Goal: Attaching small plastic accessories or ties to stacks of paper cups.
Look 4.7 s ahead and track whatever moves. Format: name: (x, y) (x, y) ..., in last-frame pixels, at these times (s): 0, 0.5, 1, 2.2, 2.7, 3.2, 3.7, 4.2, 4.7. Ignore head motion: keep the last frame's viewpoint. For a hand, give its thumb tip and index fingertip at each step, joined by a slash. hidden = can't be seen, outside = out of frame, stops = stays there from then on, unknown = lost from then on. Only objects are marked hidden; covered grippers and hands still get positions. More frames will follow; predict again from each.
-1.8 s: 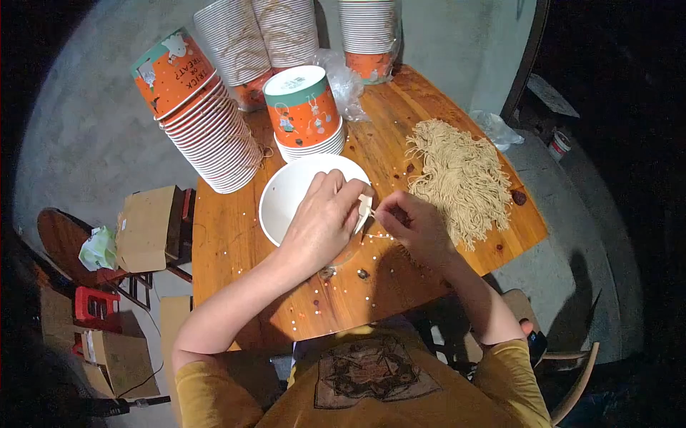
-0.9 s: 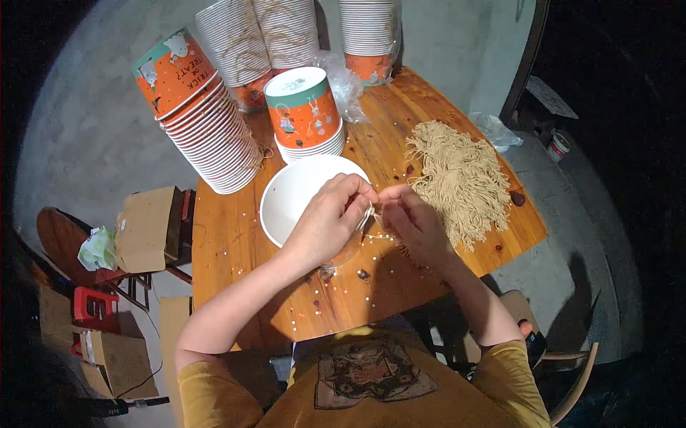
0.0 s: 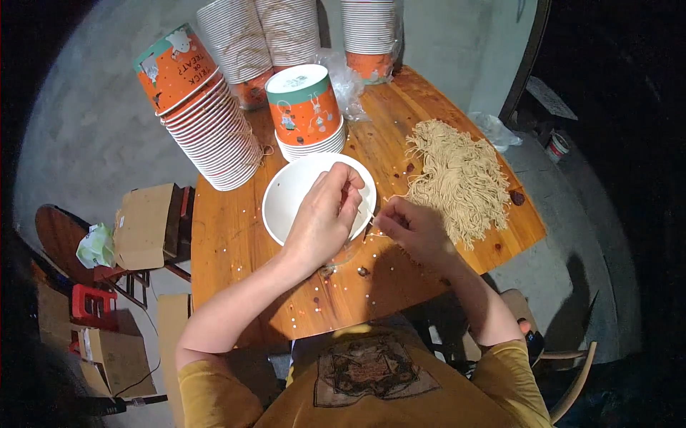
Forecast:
orange Halloween paper bucket: (307, 200) (306, 201) (306, 200) (321, 206) (313, 193) (306, 190) (315, 193) (316, 199) (299, 208)
beige twine string: (370, 214) (369, 211) (371, 216) (314, 195) (333, 183) (331, 186) (327, 188) (324, 187) (338, 160)
left hand: (356, 196)/(352, 188) (355, 198)/(358, 186) (349, 202)/(355, 188) (316, 204)/(313, 209) (316, 234)/(308, 211) (319, 233)/(320, 221) (301, 236)/(302, 225) (290, 242)/(293, 231) (256, 208)/(256, 195)
right hand: (379, 220)/(384, 220) (384, 225)/(384, 226) (385, 230)/(389, 225) (322, 183)/(324, 179) (352, 151)/(354, 156) (335, 156)/(340, 157) (338, 164)/(343, 162) (337, 165)/(344, 165) (397, 135)/(384, 132)

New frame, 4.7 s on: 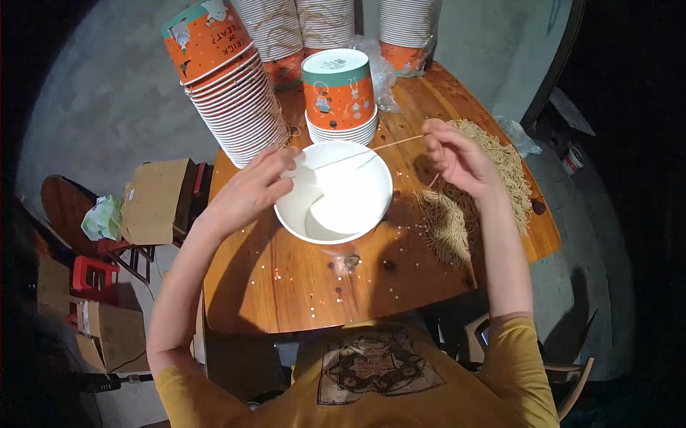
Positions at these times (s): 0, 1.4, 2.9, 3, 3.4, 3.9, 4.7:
orange Halloween paper bucket: (333, 195) (313, 184) (312, 174) (311, 173) (309, 172) (319, 199) (323, 187)
beige twine string: (375, 150) (362, 167) (361, 168) (360, 168) (361, 166) (358, 166) (362, 173)
left hand: (284, 191)/(285, 177) (398, 228)/(392, 231) (342, 202)/(343, 190) (342, 200)/(343, 189) (346, 192)/(342, 195) (340, 162)/(344, 167) (365, 179)/(368, 178)
right hand: (438, 131)/(425, 127) (421, 208)/(410, 195) (361, 202)/(365, 200) (360, 202)/(365, 200) (358, 199)/(365, 197) (377, 195)/(383, 192) (372, 182)/(377, 182)

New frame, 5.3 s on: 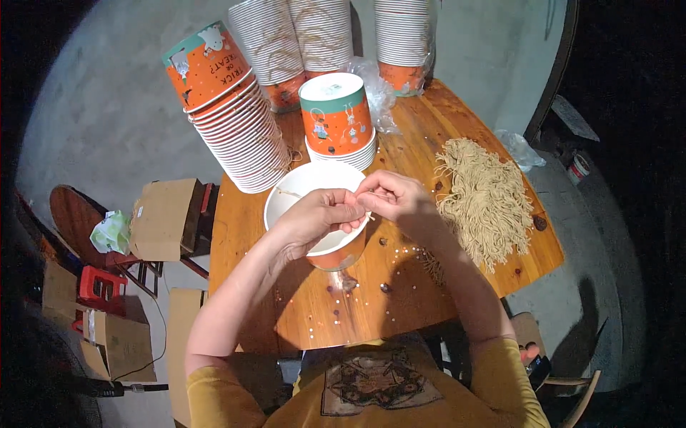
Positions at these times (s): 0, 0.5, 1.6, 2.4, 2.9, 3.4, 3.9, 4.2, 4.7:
orange Halloween paper bucket: (322, 214) (324, 214) (329, 218) (338, 209) (332, 205) stops
beige twine string: (364, 208) (375, 201) (376, 211) (375, 210) (380, 211) (381, 211) (379, 205) (380, 206) (374, 198)
left hand: (362, 208)/(363, 211) (367, 209)/(371, 209) (370, 213)/(368, 204) (369, 208)/(369, 202) (369, 215)/(367, 210) (368, 213)/(365, 211) (374, 212)/(367, 192) (374, 210)/(366, 190) (376, 211)/(372, 194)
right hand: (363, 200)/(364, 196) (383, 218)/(388, 213) (389, 206)/(388, 204) (383, 213)/(387, 211) (383, 214)/(390, 212) (383, 216)/(391, 211) (388, 212)/(392, 204) (387, 213)/(389, 203) (386, 211)/(389, 213)

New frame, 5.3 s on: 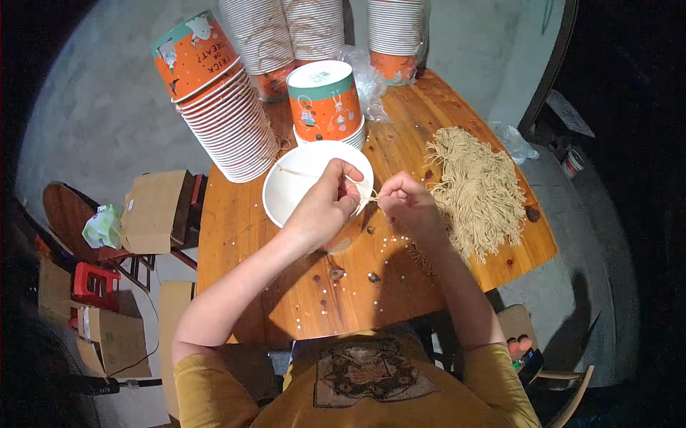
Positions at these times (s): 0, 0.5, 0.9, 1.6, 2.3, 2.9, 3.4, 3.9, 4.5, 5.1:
orange Halloween paper bucket: (313, 190) (314, 191) (307, 189) (328, 203) (313, 196) (293, 232) (357, 180) (340, 185) (348, 180) (264, 313)
beige twine string: (364, 189) (366, 198) (369, 203) (335, 172) (334, 163) (369, 120) (353, 134) (337, 91) (324, 71) (303, 225)
left hand: (356, 196)/(355, 182) (356, 195)/(354, 181) (346, 193)/(346, 183) (333, 217)/(325, 207) (327, 237)/(319, 231) (250, 183)/(261, 167) (282, 193)/(283, 167) (264, 204)/(259, 171) (307, 211)/(312, 195) (228, 266)/(229, 256)
right hand: (379, 200)/(383, 200) (370, 208)/(375, 194) (382, 208)/(389, 205) (342, 191)/(340, 190) (345, 182)/(344, 184) (411, 106)/(394, 100) (324, 65)/(311, 78) (342, 30)/(323, 44) (351, 31)/(326, 45) (353, 180)/(339, 174)

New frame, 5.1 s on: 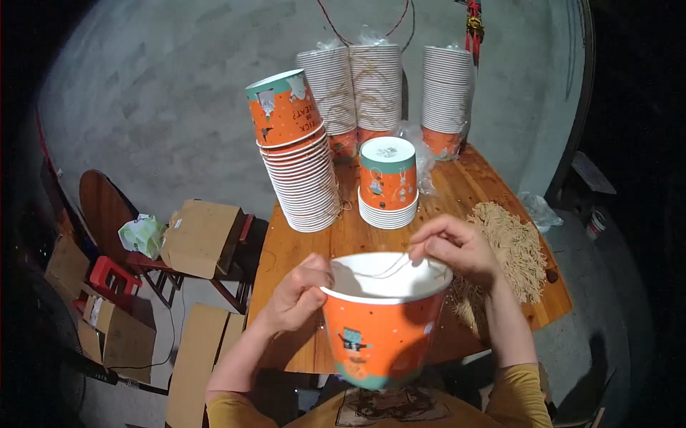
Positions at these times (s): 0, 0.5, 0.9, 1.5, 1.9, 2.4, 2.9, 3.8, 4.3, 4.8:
orange Halloween paper bucket: (384, 319) (300, 98) (279, 61) (296, 70) (283, 102) stops
beige twine string: (384, 272) (324, 171) (289, 114) hidden hidden hidden hidden hidden hidden hidden
orange Halloween paper bucket: (387, 174) (387, 174) (387, 174) (387, 174) (387, 174) (387, 174) (384, 173) (385, 158) (413, 96) (430, 221)
left hand: (324, 294)/(326, 286) (246, 122)/(259, 114) (244, 89)/(254, 83) (241, 97)/(243, 98) (260, 141)/(254, 137) (314, 220)/(311, 211) (394, 218)/(354, 195) (391, 210)/(357, 192) (381, 220)/(359, 201) (411, 273)/(403, 242)
right hand: (427, 242)/(415, 236) (342, 167)/(333, 162) (305, 113)/(298, 107) (296, 96)/(288, 94) (312, 149)/(304, 149) (378, 180)/(377, 169) (391, 165)/(392, 160) (391, 142)/(392, 140) (431, 82)/(433, 81) (475, 250)/(473, 241)

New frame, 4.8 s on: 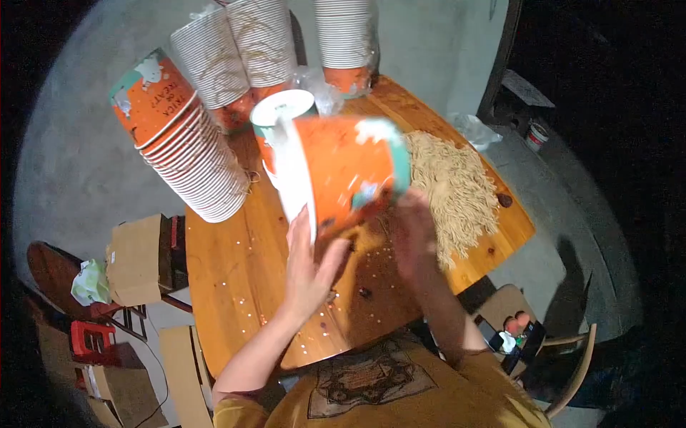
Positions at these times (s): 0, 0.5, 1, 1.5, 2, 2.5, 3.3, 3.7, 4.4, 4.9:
orange Halloween paper bucket: (341, 177) (303, 222) (307, 218) stops
beige twine string: hidden hidden hidden (420, 192) (401, 233) (373, 285) (341, 296) (339, 289) (338, 269) (335, 271)
left hand: (335, 245)/(314, 211) (306, 274)/(313, 254) (302, 283)/(308, 261) (333, 299)/(341, 284) (381, 301)/(378, 269) (334, 318)/(329, 315) (337, 310)/(332, 307) (330, 304)/(327, 299) (334, 286)/(330, 270) (327, 280)/(323, 271)
right hand: (407, 198)/(402, 187) (435, 183)/(430, 180) (411, 187)/(410, 187) (420, 190)/(423, 189) (384, 291)/(383, 282) (403, 268)/(402, 261) (349, 298)/(350, 291) (348, 288)/(345, 286) (343, 266)/(345, 282) (341, 271)/(343, 277)

